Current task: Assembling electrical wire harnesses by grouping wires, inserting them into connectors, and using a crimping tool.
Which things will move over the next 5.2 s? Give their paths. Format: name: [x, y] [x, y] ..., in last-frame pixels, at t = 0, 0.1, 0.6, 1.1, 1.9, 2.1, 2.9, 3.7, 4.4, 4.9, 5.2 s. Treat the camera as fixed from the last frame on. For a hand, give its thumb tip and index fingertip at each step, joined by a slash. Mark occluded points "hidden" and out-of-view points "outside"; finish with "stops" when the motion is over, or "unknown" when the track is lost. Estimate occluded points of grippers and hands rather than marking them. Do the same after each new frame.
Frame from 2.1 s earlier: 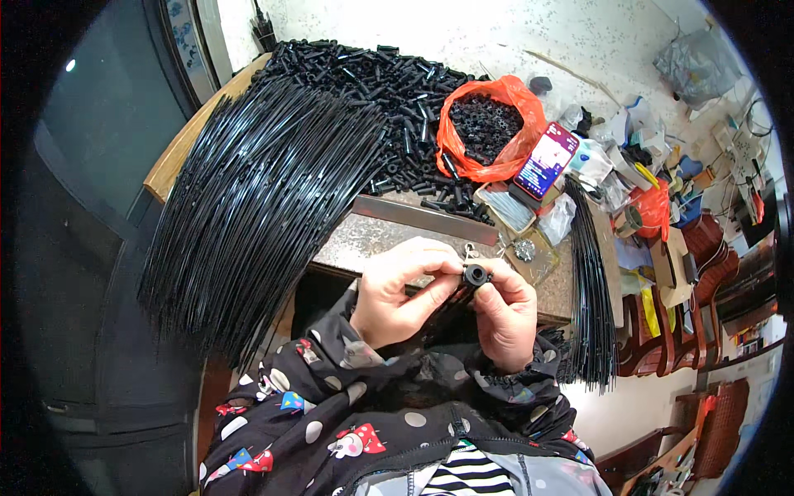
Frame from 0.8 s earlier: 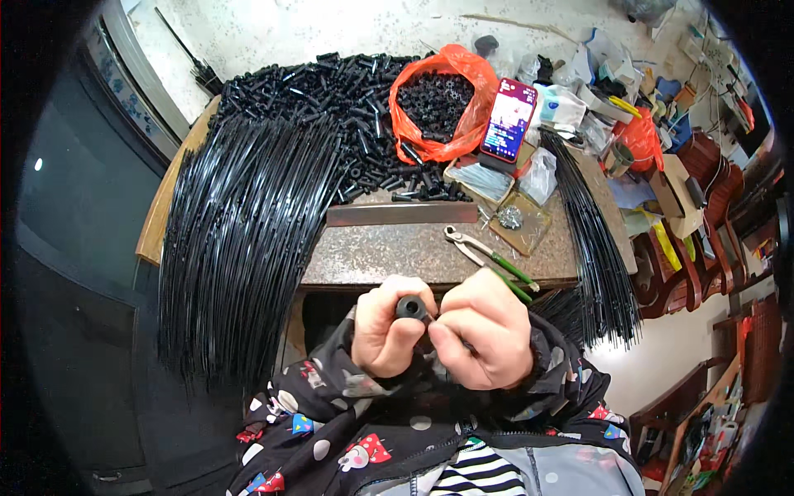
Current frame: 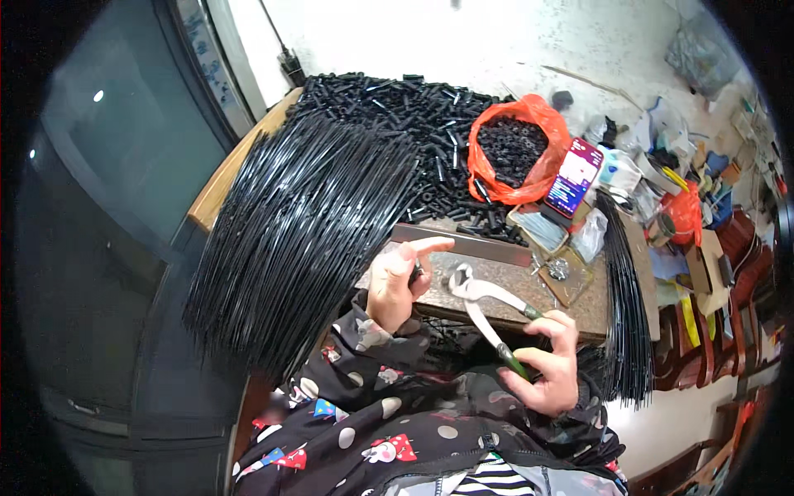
green-handled pincers: [494, 317] [487, 320] [468, 347] [485, 351] [489, 325] [469, 344] [481, 305] [535, 272] [583, 276] [585, 303] [562, 258]
black rib bundle with round connector: [416, 273] [420, 279] [427, 279] [435, 279] [419, 281] [420, 285] [417, 280] [440, 290] [497, 311] [486, 317] [483, 329]
left hand: [405, 243]/[445, 246] [413, 244]/[447, 244] [426, 263]/[450, 242] [468, 287]/[463, 242] [471, 336]/[459, 258] [475, 333]/[463, 262] [465, 287]/[455, 256] [484, 309]/[476, 271] [531, 332]/[520, 275] [519, 337]/[492, 269] [516, 351]/[524, 287]
right hand: [512, 373]/[519, 356] [516, 376]/[521, 357] [504, 370]/[482, 399] [497, 407]/[486, 398] [510, 346]/[517, 308] [477, 390]/[463, 367] [476, 355]/[476, 347] [559, 288]/[557, 275] [515, 320]/[530, 306] [500, 326]/[524, 311] [504, 323]/[523, 298]

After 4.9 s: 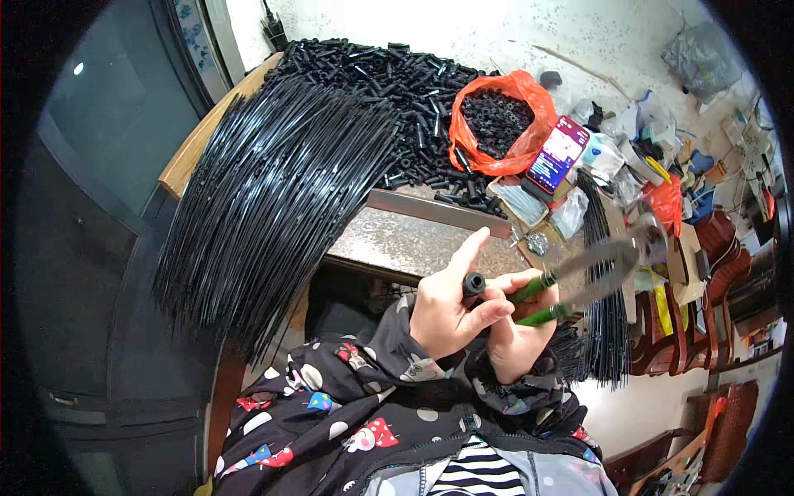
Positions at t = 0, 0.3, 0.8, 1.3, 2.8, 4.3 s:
green-handled pincers: [581, 275] [557, 228] [471, 326] [484, 308] [471, 256] [498, 264]
black rib bundle with round connector: [474, 285] [472, 297] [425, 259] [431, 254] [382, 267] [610, 282]
left hand: [508, 307]/[481, 236] [506, 322]/[516, 256] [470, 295]/[467, 244] [464, 264]/[453, 248] [448, 254]/[450, 236] [408, 295]/[415, 291]
right hand: [489, 295]/[514, 281] [492, 293]/[512, 268] [482, 366]/[459, 337] [508, 346]/[493, 299] [489, 297]/[499, 279] [620, 289]/[630, 283]

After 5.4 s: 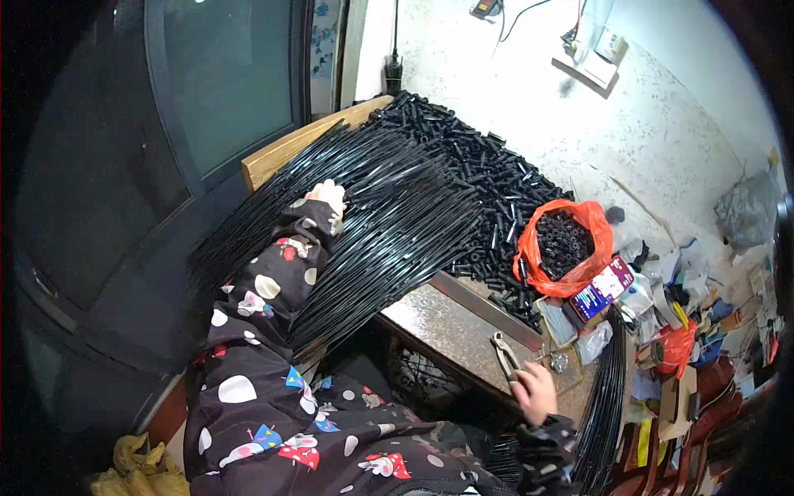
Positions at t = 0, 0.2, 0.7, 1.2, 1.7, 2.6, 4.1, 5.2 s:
bunch of thin black ribs: hidden [346, 189] [417, 111] [505, 139] [537, 239] [518, 283] [488, 336] [474, 357]
left hand: [343, 208]/[338, 198] [338, 204]/[332, 193] [395, 133]/[390, 134] [505, 167]/[503, 160] [550, 279]/[536, 254] [518, 290]/[525, 300] [452, 383]/[495, 369] [453, 392]/[470, 388]
right hand: [514, 386]/[520, 373] [501, 378]/[504, 362] [512, 382]/[516, 367] [513, 380]/[517, 365] [492, 351]/[541, 321] [491, 365]/[481, 362] [563, 339]/[517, 331] [514, 322]/[504, 320]

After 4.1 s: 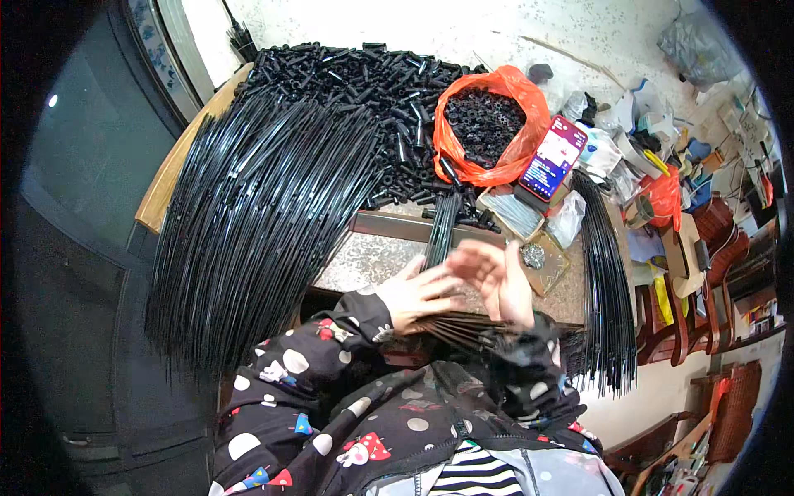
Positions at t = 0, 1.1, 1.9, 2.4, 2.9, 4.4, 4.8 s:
bunch of thin black ribs: [435, 263] [433, 292] [431, 294] [432, 284] [430, 290] [431, 272] [433, 292]
single thin black rib: hidden hidden hidden hidden [456, 251] [599, 380] [569, 369]
left hand: [422, 325]/[460, 295] [427, 335]/[443, 324] [429, 333]/[441, 324] [428, 335]/[455, 323] [433, 343]/[457, 327] [442, 322]/[463, 288] [381, 326]/[344, 296]
right hand: [520, 241]/[461, 249] [461, 234]/[451, 235] [436, 248]/[432, 242] [460, 240]/[462, 229] [452, 245]/[458, 235] [608, 366]/[600, 354] [571, 367]/[564, 358]

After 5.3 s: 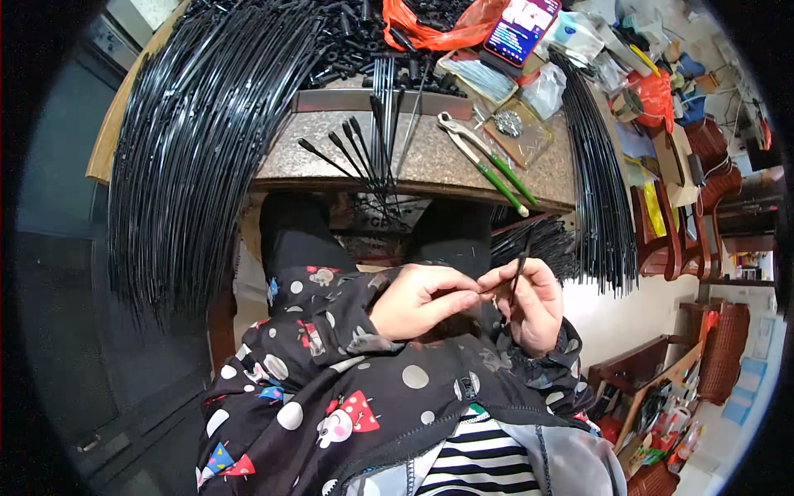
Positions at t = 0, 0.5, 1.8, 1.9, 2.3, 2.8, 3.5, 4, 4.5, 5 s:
bunch of thin black ribs: [378, 155] [378, 155] [378, 155] [378, 155] [390, 154] [369, 89] [363, 25] [353, 45] [397, 135] [380, 133]
single thin black rib: [515, 279] [495, 298] [480, 303] [497, 299] [628, 275] hidden hidden hidden hidden hidden
left hand: [469, 303]/[475, 295] [459, 306]/[461, 293] [454, 296]/[446, 274] [451, 298]/[441, 251] [412, 223]/[400, 206] [411, 128]/[431, 135] [391, 26]/[407, 32] [387, 26]/[398, 21] [421, 188]/[437, 173] [397, 186]/[380, 127]
right hand: [518, 278]/[503, 271] [492, 310]/[487, 296] [481, 306]/[483, 293] [494, 300]/[496, 286] [632, 256]/[617, 247] unknown

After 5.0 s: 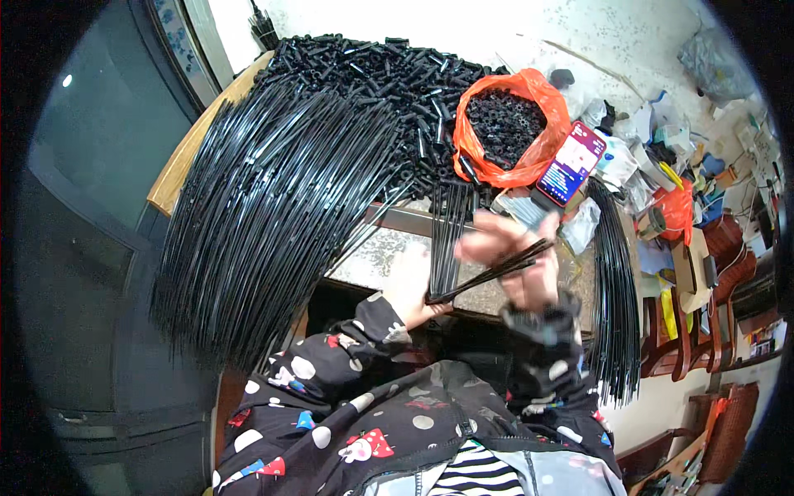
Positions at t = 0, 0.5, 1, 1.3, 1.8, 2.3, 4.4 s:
bunch of thin black ribs: [443, 273] [439, 286] [438, 266] [436, 273] [439, 268] [433, 273] [445, 247]
left hand: [444, 308]/[438, 256] [431, 332]/[453, 325] [449, 318]/[470, 301] [442, 318]/[464, 295] [442, 322]/[468, 291] [353, 213]/[356, 202] [467, 313]/[488, 296]
right hand: [554, 215]/[474, 224] [464, 227]/[439, 243] [451, 291]/[444, 272] [438, 327]/[429, 303] [437, 303]/[433, 295] [437, 296]/[432, 290] [525, 223]/[529, 222]

